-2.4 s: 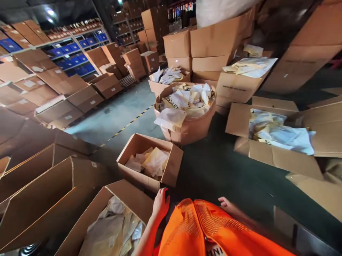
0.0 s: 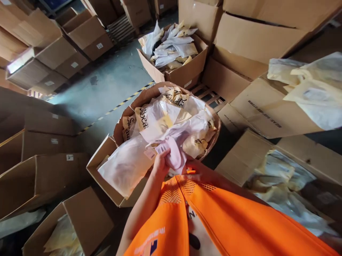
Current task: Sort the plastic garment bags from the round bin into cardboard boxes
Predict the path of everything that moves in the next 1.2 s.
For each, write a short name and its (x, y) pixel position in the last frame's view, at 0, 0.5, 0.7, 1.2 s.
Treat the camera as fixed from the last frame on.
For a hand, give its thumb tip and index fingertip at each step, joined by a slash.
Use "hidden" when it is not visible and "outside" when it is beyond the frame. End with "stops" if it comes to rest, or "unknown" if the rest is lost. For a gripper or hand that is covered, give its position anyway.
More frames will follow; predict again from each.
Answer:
pink padded bra: (172, 151) (153, 180) (144, 179) (147, 185)
clear and cream plastic bag: (179, 132) (160, 149) (158, 131) (165, 126)
left hand: (169, 147)/(169, 146) (149, 175)/(147, 168) (140, 175)/(136, 169) (143, 179)/(140, 173)
right hand: (185, 178)/(186, 176) (182, 145)/(175, 150) (183, 136)/(178, 141) (190, 142)/(188, 148)

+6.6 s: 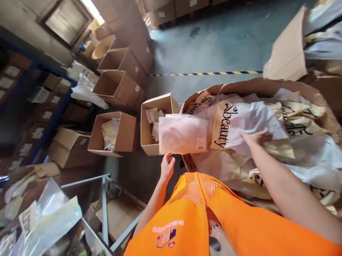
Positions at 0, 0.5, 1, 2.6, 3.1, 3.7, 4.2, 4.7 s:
frosted bag with pink garment and label: (183, 134) (183, 134) (183, 134) (183, 134) (183, 134) (183, 134) (176, 134) (169, 129)
garment bag printed 'beauty': (243, 126) (233, 126) hidden (183, 143) (105, 128) (117, 135) stops
white and cream garment bag with barcode: hidden hidden hidden hidden (257, 128) (260, 113) (301, 126) (310, 134)
left hand: (175, 158)/(172, 154) (193, 167)/(194, 163) (192, 168)/(195, 163) (160, 151)/(160, 145) (132, 142)/(139, 139) (166, 154)/(165, 150) (203, 150)/(195, 138) (211, 155)/(214, 142)
right hand: (238, 133)/(252, 129) (231, 129)/(235, 138) unknown

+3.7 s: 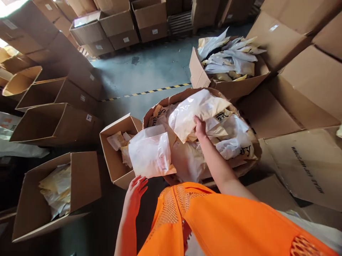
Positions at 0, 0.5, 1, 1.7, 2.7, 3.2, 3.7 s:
frosted bag with pink garment and label: (151, 152) (146, 151) (138, 148) stops
white and cream garment bag with barcode: (197, 112) (214, 116) (217, 121) (170, 140) outside outside outside
crumpled translucent garment bag: hidden hidden hidden (238, 149) (238, 149) (234, 149) (201, 135)
left hand: (140, 179)/(139, 174) (174, 156)/(163, 147) (178, 159)/(177, 145) (152, 162)/(151, 154) (179, 172)/(178, 170) (172, 176)/(168, 174) (193, 143)/(196, 139)
right hand: (193, 116)/(192, 117) (204, 144)/(200, 137) (200, 151)/(195, 146) (169, 170)/(168, 162) unknown

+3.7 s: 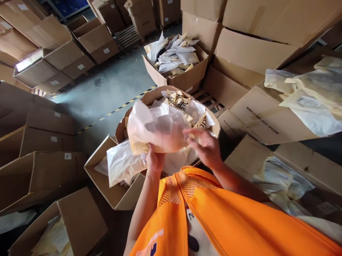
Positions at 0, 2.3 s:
crumpled translucent garment bag: (158, 129) (55, 237)
left hand: (154, 139)/(158, 134) (135, 202)/(139, 196)
right hand: (176, 145)/(174, 140) (163, 126)/(165, 127)

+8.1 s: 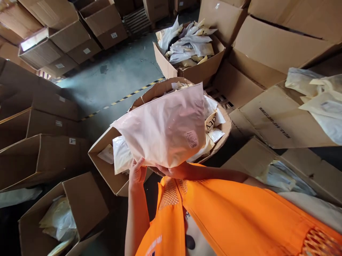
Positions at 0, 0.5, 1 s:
pale pink zip garment bag: (163, 128) (158, 134) (148, 140)
left hand: (143, 156)/(140, 149) (139, 162)/(139, 155) (130, 166)/(125, 157)

